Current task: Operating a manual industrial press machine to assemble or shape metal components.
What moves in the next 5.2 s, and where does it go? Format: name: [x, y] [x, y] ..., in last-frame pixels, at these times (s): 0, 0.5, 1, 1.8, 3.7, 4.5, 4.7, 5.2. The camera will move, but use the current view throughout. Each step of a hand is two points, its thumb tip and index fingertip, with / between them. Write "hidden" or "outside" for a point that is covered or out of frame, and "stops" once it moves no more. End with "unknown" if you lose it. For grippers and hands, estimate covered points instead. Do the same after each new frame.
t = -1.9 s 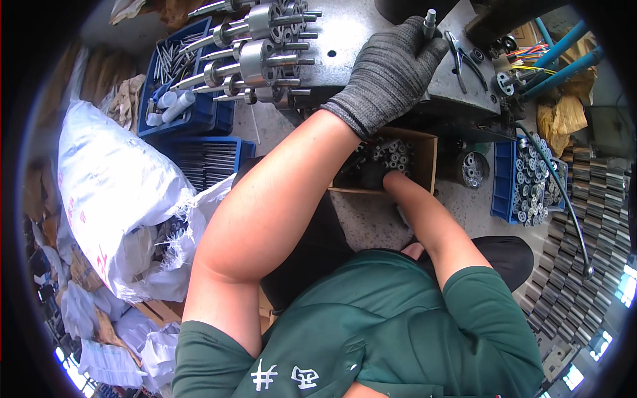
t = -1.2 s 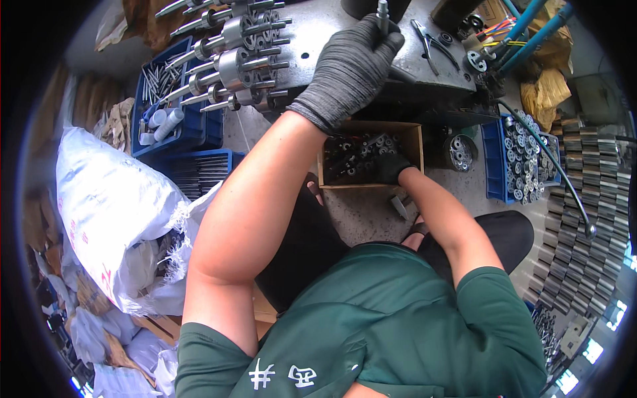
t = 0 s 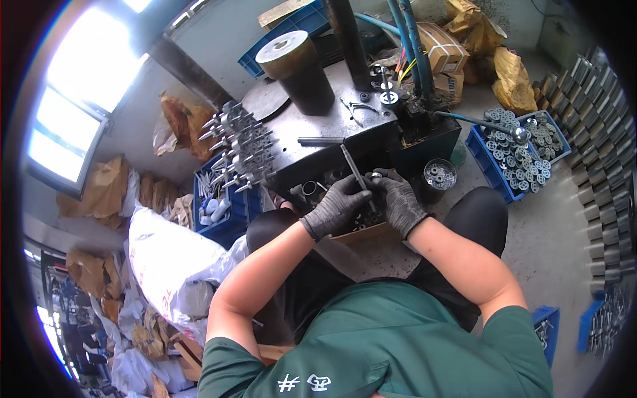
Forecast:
steel shaft: [356, 173] [396, 191] [393, 187] [383, 176] hidden hidden hidden hidden
small metal ring: [376, 176] [402, 166] [395, 168] [383, 169] hidden hidden hidden hidden
left hand: [370, 193]/[374, 182] [391, 213]/[395, 203] [391, 210]/[397, 197] [380, 203]/[384, 190] [382, 234]/[386, 226] [365, 237]/[367, 228] [368, 237]/[371, 228] [373, 234]/[374, 226]
right hand: [376, 177]/[373, 171] [405, 171]/[403, 157] [400, 165]/[394, 161] [381, 173]/[375, 171] [534, 197]/[534, 195] [515, 185]/[520, 185] [519, 187]/[523, 188] [513, 201]/[517, 208]

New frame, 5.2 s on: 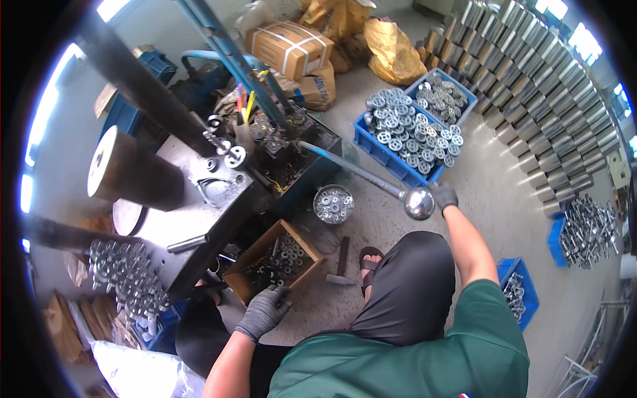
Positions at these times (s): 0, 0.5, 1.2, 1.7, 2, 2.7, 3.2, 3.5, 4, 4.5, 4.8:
steel shaft: hidden hidden [278, 233] [245, 243] [232, 251] [229, 248] [229, 252] [212, 268] [73, 175] [88, 139] [91, 138]
small metal ring: hidden hidden [277, 233] [237, 240] [219, 245] [221, 243] [219, 246] [203, 262] [64, 179] [78, 131] [80, 127]
slotted metal rotor disc: hidden [317, 209] [240, 219] [254, 227] [248, 227] [99, 150] [96, 160] stops
steel sleeve tube: [187, 244] [187, 244] [187, 244] [187, 244] [184, 246] [189, 234] [188, 238] [169, 243] [47, 183] [61, 109] [66, 99]
press lever with ball knob: [356, 171] [356, 171] [356, 171] [356, 171] [356, 171] [356, 171] [356, 171] [328, 162] [300, 120] [301, 100] [301, 129]
left hand: [287, 304]/[285, 293] [301, 283]/[298, 270] [295, 258]/[293, 239] [263, 248]/[263, 240] [243, 252]/[243, 244] [226, 244]/[219, 234] [226, 248]/[222, 243] [209, 260]/[199, 248] [69, 171]/[62, 174] [80, 129]/[76, 129] [82, 128]/[77, 124]
right hand: [425, 184]/[433, 187] [324, 231]/[317, 203] [250, 235]/[243, 193] [258, 232]/[257, 208] [259, 231]/[250, 210] [101, 152]/[104, 128] [142, 182]/[134, 159] [360, 185]/[347, 164] [257, 43]/[246, 3] [240, 31]/[260, 7] [277, 71]/[283, 45]

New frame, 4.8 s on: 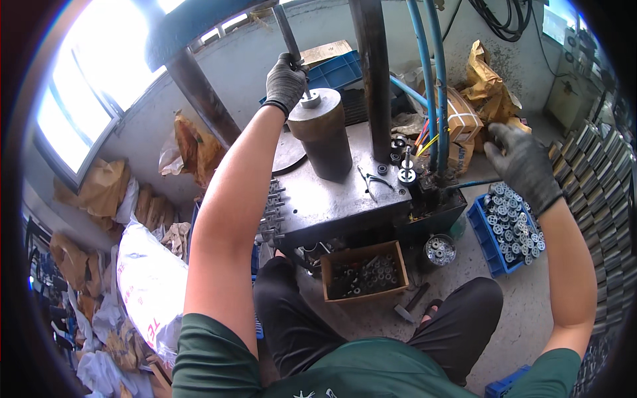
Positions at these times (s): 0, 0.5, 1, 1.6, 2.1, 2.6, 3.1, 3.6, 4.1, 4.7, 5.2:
steel sleeve tube: [287, 32] [290, 33] [295, 36] [303, 45] [304, 50] [306, 57] [305, 63] [303, 62] [305, 62] [301, 63] [302, 71]
press lever with ball knob: [478, 182] [475, 215] [474, 228] [478, 229] [481, 179] [474, 223] [474, 227] [478, 221] [482, 228] [479, 167] [477, 158]
left hand: [302, 66]/[297, 60] [310, 74]/[311, 75] [312, 74]/[313, 74] [314, 76]/[316, 75] [319, 72]/[316, 74] [299, 68]/[308, 74] [306, 68]/[311, 74] [308, 73]/[311, 75] [310, 74]/[312, 76] [310, 74]/[313, 74] [317, 91]/[313, 84]
right hand: [493, 145]/[496, 132] [493, 262]/[489, 247] [488, 275]/[493, 274] [492, 269]/[495, 270] [506, 126]/[502, 118] [495, 269]/[493, 258] [487, 276]/[492, 276] [495, 263]/[494, 257] [496, 272]/[493, 264] [485, 96]/[487, 94] [478, 89]/[483, 86]

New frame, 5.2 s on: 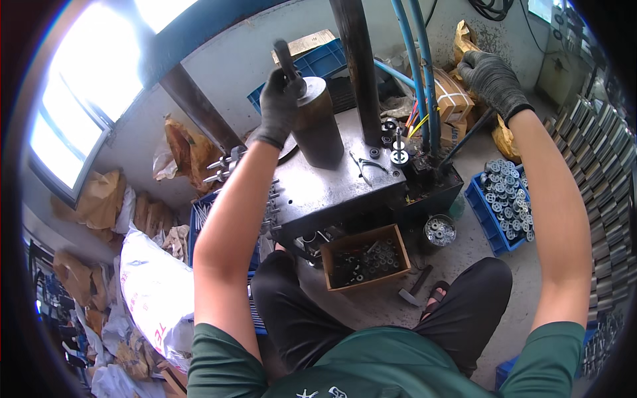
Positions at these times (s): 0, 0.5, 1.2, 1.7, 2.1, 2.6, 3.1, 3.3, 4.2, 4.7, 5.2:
steel shaft: hidden [353, 224] [359, 232] [369, 228] [364, 226] [338, 233] [223, 186] [221, 190] hidden hidden hidden
small metal ring: hidden hidden hidden [371, 230] [370, 231] [338, 235] hidden hidden hidden hidden hidden
slotted metal rotor disc: [297, 88] [356, 226] [364, 254] [377, 238] [382, 240] [342, 241] [231, 186] [229, 188] hidden hidden hidden
steel sleeve tube: [285, 60] [332, 174] [338, 181] stops
press lever with ball knob: [468, 134] [469, 140] [462, 181] [486, 187] stops
left hand: [301, 79]/[297, 72] [343, 188]/[353, 201] [367, 241]/[368, 232] [377, 238]/[375, 219] [373, 239]/[368, 215] [346, 234]/[344, 226] [214, 182]/[219, 178] [216, 192]/[219, 189] [264, 307]/[259, 305] [263, 307]/[253, 304] [253, 314]/[246, 311]
right hand: [463, 64]/[468, 62] [468, 72]/[473, 71] [476, 177]/[476, 163] [393, 231]/[377, 226] [386, 244]/[376, 238] [383, 245]/[371, 250] [379, 250]/[368, 253] [378, 250]/[368, 253] [405, 264]/[403, 257] [417, 273]/[415, 265] [415, 274]/[414, 264]

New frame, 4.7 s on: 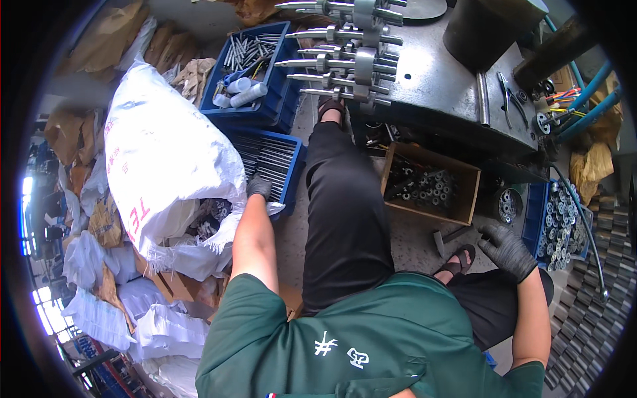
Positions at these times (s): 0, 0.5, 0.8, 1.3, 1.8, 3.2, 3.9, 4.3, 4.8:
steel shaft: hidden hidden hidden [244, 162] [508, 89] [496, 167] [488, 161] [492, 177] [502, 197]
left hand: [272, 181]/[260, 173] [256, 186]/[249, 180] [271, 186]/[265, 180] [249, 165]/[252, 151] [462, 92]/[476, 88] [500, 206]/[504, 189] [490, 184]/[493, 173] [493, 201]/[496, 191] [487, 226]/[491, 215]
right hand: [484, 244]/[484, 232] [481, 243]/[482, 229] [483, 242]/[485, 230] [477, 243]/[478, 229] [466, 226]/[465, 214] [424, 188]/[420, 179] [442, 204]/[438, 195] [520, 190]/[522, 171] [523, 183]/[525, 168]

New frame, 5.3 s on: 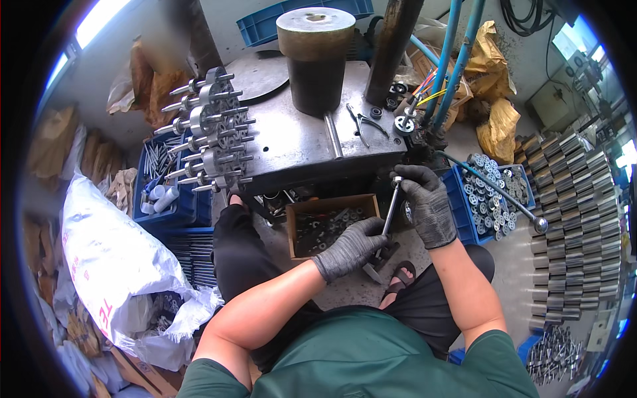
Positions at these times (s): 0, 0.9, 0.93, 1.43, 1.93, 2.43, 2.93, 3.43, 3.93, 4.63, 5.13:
steel shaft: [391, 207] [388, 203] [389, 201] [390, 189] [363, 224] hidden hidden hidden hidden hidden hidden
slotted metal rotor disc: hidden hidden hidden hidden hidden hidden hidden hidden [491, 231] [474, 252] [463, 220]
left hand: [387, 240]/[389, 230] [384, 233]/[388, 222] [384, 232]/[387, 221] [374, 222]/[375, 211] [364, 256]/[368, 241] [335, 268]/[337, 255] [330, 268]/[331, 256] [328, 268]/[330, 257] [331, 268]/[330, 258] [339, 270]/[338, 259] [379, 262]/[382, 249]
right hand: [404, 185]/[401, 170] [404, 180]/[387, 178] [404, 180]/[387, 178] [405, 180]/[393, 178] [498, 243]/[496, 241] [501, 242]/[501, 238] [493, 223]/[493, 224] [489, 222]/[489, 223] [494, 227]/[494, 234] [472, 249]/[471, 251] [460, 229]/[456, 218]

